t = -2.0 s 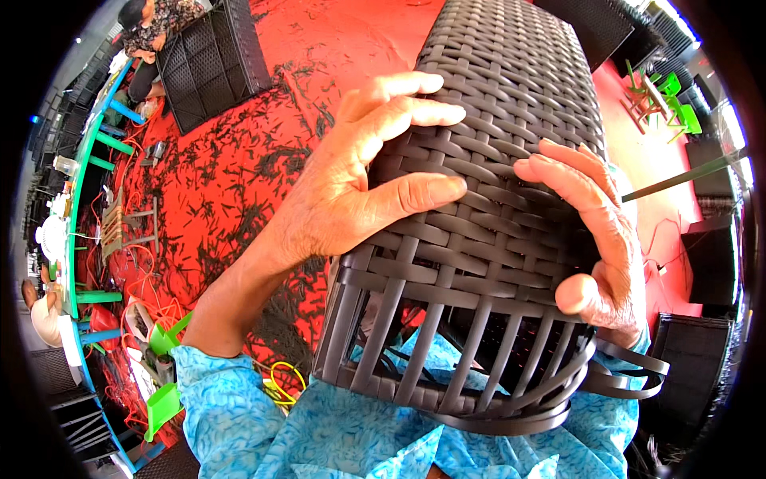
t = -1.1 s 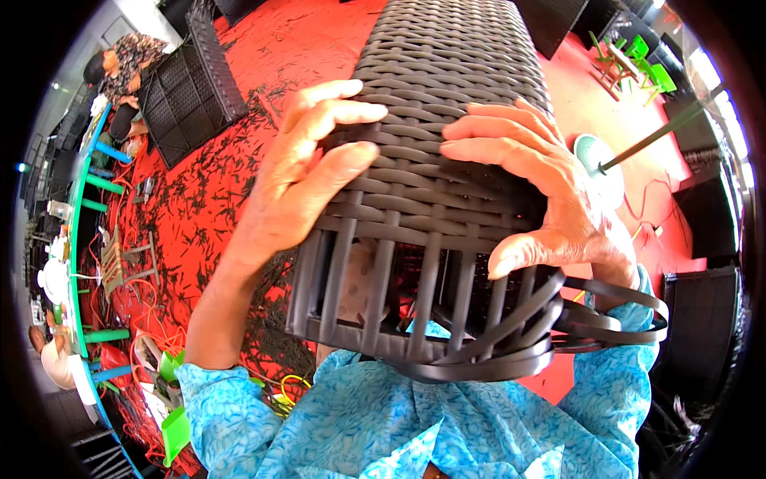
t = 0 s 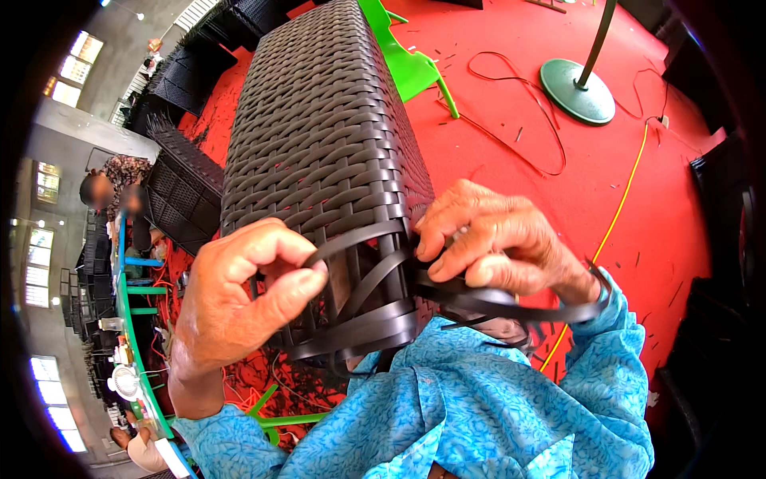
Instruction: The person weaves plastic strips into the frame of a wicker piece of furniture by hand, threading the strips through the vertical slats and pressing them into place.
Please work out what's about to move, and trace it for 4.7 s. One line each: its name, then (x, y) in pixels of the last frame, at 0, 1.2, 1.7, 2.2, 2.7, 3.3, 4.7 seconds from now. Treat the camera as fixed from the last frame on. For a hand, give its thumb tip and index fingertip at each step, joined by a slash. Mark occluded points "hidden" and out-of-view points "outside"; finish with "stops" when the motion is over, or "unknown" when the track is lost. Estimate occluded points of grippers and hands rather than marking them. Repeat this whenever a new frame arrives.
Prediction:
dark plastic weaving strip: (353, 237) (216, 221) (405, 10) (392, 92) (370, 200) (400, 233) (302, 267)
right hand: (463, 284)/(437, 273) (474, 104)/(414, 111) outside/(333, 40) (458, 52)/outside (422, 189)/(405, 156) (427, 233)/(408, 212) (386, 217)/(345, 186)

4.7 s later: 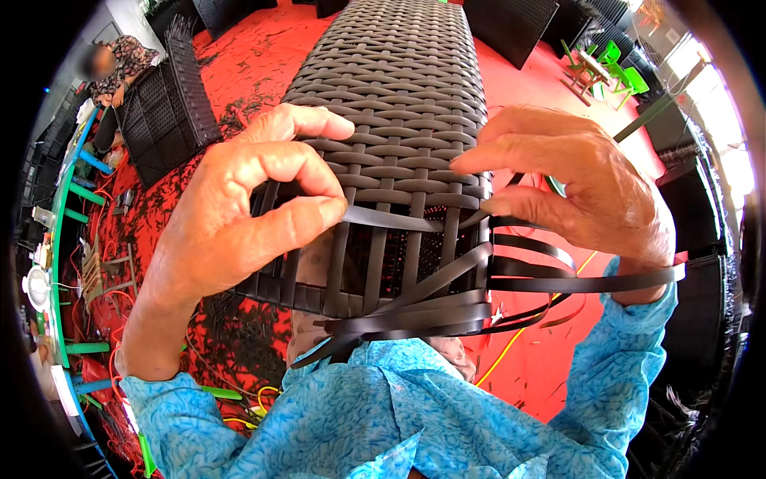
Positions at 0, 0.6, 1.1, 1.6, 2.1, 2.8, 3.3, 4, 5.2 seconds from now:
dark woven wicker furniture piece: (389, 138) (389, 138) (389, 138) (389, 138) (389, 138) (379, 130) (373, 117) (335, 106) (319, 126)
dark plastic weaving strip: (389, 220) (442, 144) (422, 221) (403, 223) (376, 217) (355, 215) (338, 215) (230, 196) (280, 214)
left hand: (330, 209)/(317, 209) (352, 244)/(340, 213) (352, 237)/(366, 209) (361, 243)/(372, 219) (332, 217)/(333, 219) (294, 247)/(304, 209) (286, 230)/(283, 210) (194, 192)/(212, 203) (247, 219)/(247, 210)
right hand: (499, 208)/(474, 164) (444, 172)/(444, 166) (443, 225)/(444, 210) (421, 228)/(433, 212) (461, 189)/(440, 145) (396, 207)/(388, 193) (396, 208)/(381, 183) (241, 207)/(249, 199) (313, 203)/(319, 187)

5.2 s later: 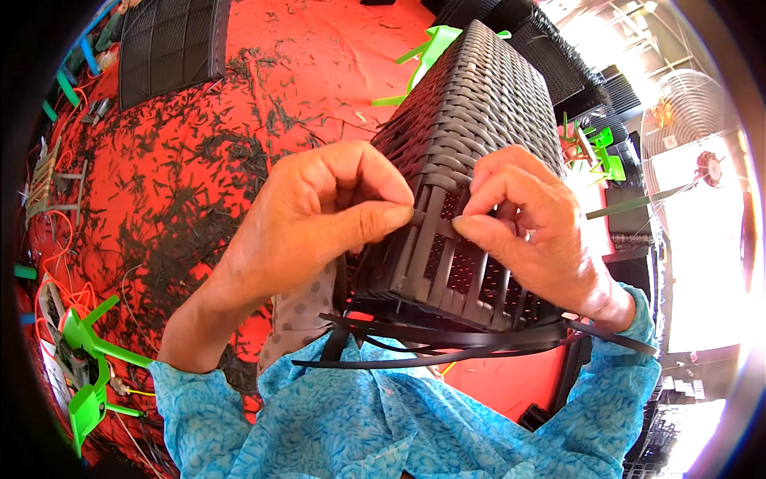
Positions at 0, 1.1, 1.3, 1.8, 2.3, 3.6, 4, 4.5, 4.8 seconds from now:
dark woven wicker furniture piece: (467, 150) (387, 130) (389, 152) (409, 157) (405, 160) (405, 160) (419, 157) (406, 160) (411, 168)
dark plastic weaving strip: (436, 223) (377, 189) (398, 194) (430, 212) (421, 215) (420, 217) (401, 224) (416, 242) (401, 215)
left hand: (406, 215)/(399, 203) (343, 165)/(357, 135) (361, 208)/(369, 194) (413, 266)/(430, 215) (396, 247)/(422, 225) (411, 237)/(405, 222) (376, 224)/(366, 220) (397, 243)/(390, 243) (359, 203)/(357, 214)
right hand: (461, 223)/(475, 214) (394, 206)/(381, 167) (423, 192)/(424, 174) (458, 195)/(456, 191) (449, 192)/(447, 188) (428, 221)/(420, 191) (456, 185)/(441, 151) (454, 278)/(444, 201) (457, 273)/(450, 194)

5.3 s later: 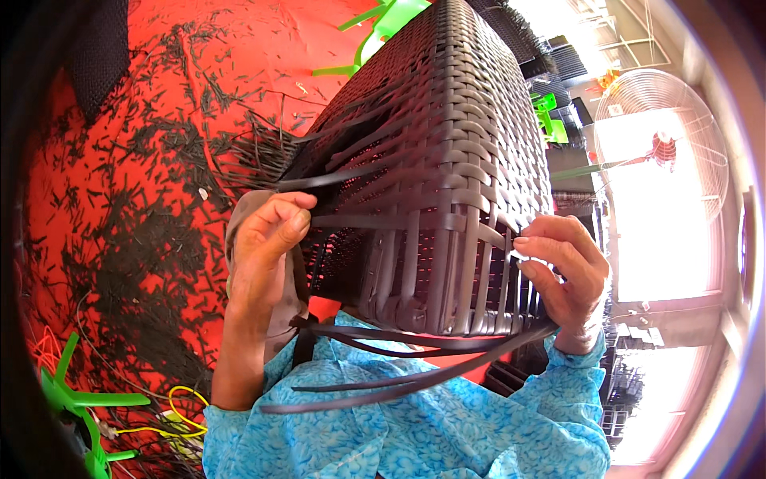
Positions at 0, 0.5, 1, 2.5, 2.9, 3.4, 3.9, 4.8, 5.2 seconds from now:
dark woven wicker furniture piece: (437, 168) (445, 162) (440, 173) (448, 209) (451, 216) (453, 197) (457, 183) (465, 176) (452, 182)
dark plastic weaving strip: (383, 222) (437, 216) (437, 239) (447, 261) (460, 272) (430, 249) (445, 254) stops
left hand: (303, 212)/(299, 222) (396, 255)/(386, 221) (367, 228)/(364, 195) (392, 254)/(401, 245) (411, 286)/(433, 257) (366, 241)/(385, 224) (401, 306)/(376, 237) (494, 233)/(516, 219) (501, 241)/(518, 223)
right hand: (516, 266)/(522, 239) (517, 252)/(529, 238) (518, 255)/(528, 244) (536, 275)/(544, 262) (537, 275)/(546, 262) (519, 273)/(531, 253) (550, 254)/(553, 245) (529, 277)/(520, 269) (533, 311)/(546, 296)

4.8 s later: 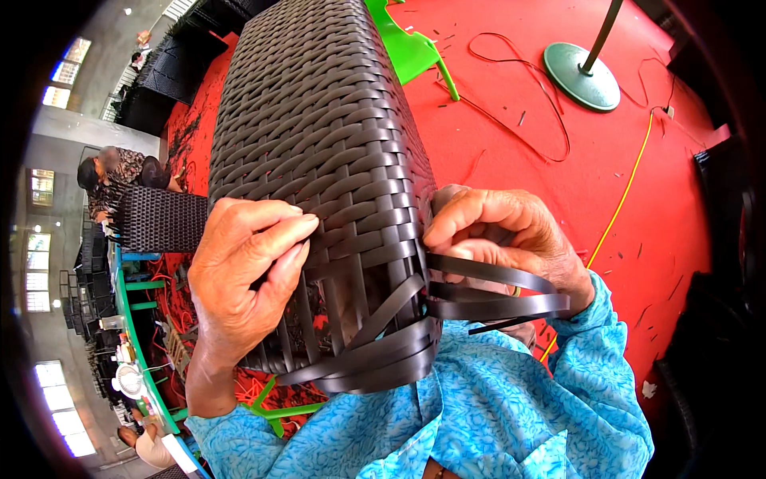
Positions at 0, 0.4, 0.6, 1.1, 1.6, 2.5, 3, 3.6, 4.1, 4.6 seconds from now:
dark plastic weaving strip: (491, 272) (524, 286) (547, 264) (550, 173) (477, 132) (440, 182) (430, 211) (504, 157) (537, 203) (422, 273)
left hand: (302, 251)/(309, 219) (307, 257)/(307, 226) (303, 255)/(303, 224) (408, 270)/(415, 222) (378, 242)/(356, 246) (363, 260)/(344, 257) (326, 273)/(308, 263) (335, 300)/(334, 282) (416, 372)/(406, 237) (397, 400)/(401, 355)
right hand: (455, 247)/(433, 241) (473, 311)/(468, 285) (511, 291)/(507, 264) (565, 151)/(513, 121) (596, 52)/(582, 32) (593, 138)/(591, 115) (605, 155)/(601, 129) (706, 139)/(696, 106) (643, 64)/(602, 41) (457, 257)/(471, 269)

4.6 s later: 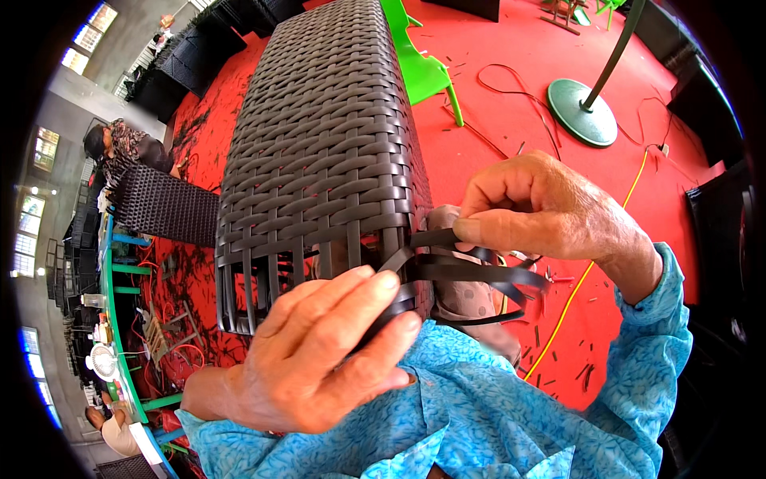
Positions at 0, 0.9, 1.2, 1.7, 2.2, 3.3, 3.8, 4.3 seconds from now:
dark plastic weaving strip: (437, 237) (428, 233) (416, 232) (405, 228) (352, 229) (373, 247) (384, 245) (287, 248)
left hand: (397, 373)/(412, 314) (361, 263)/(378, 230) (355, 262)/(374, 231) (364, 243)/(378, 217) (273, 256)/(273, 220) (336, 274)/(343, 243) (341, 271)/(343, 247) (237, 249)/(245, 250)
right hand: (465, 228)/(474, 247) (454, 223)/(460, 246) (427, 227)/(438, 244) (423, 230)/(436, 233) (447, 220)/(435, 195) (400, 244)/(439, 232) (403, 239)/(424, 227) (311, 230)/(321, 217)

